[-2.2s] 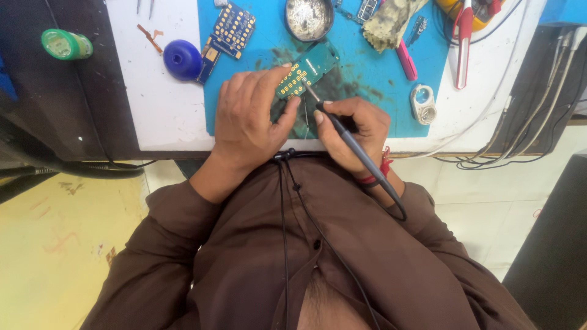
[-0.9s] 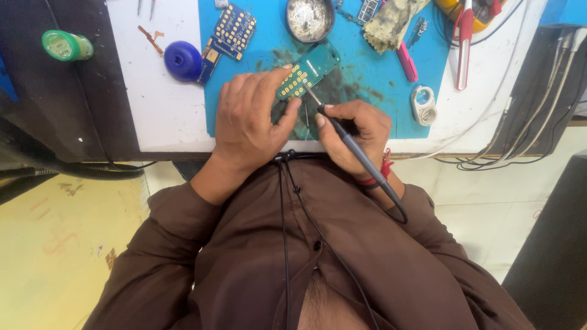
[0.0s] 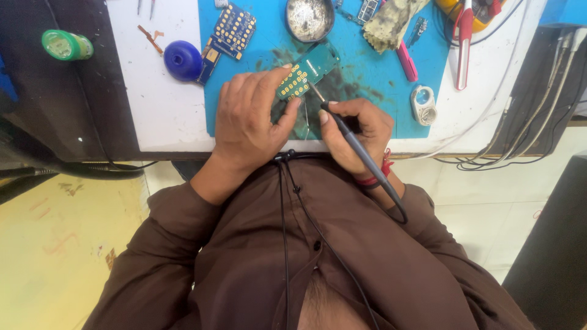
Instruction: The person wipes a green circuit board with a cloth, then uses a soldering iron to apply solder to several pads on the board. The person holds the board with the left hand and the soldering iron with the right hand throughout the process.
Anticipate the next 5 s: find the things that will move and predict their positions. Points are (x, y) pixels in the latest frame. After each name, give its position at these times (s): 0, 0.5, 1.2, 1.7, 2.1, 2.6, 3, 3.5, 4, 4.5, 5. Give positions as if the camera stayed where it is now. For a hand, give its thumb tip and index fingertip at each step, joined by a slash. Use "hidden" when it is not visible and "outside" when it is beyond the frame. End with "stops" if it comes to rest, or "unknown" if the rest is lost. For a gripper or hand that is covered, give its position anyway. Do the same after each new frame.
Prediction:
green circuit board: (306, 72) (307, 71) (289, 85) (297, 74) (304, 72) stops
grey soldering iron: (352, 140) (390, 130) (322, 120) (329, 130) (427, 109) (354, 140) (350, 144) stops
stained beige cloth: (392, 22) (392, 22) (326, 60) (320, 76) (427, 31) (417, 20) stops
right hand: (324, 114)/(333, 107) (369, 78)/(378, 64) (315, 96)/(304, 79) (320, 107)/(311, 98) (423, 73)/(459, 41) (326, 115)/(333, 106) (322, 116)/(331, 111) stops

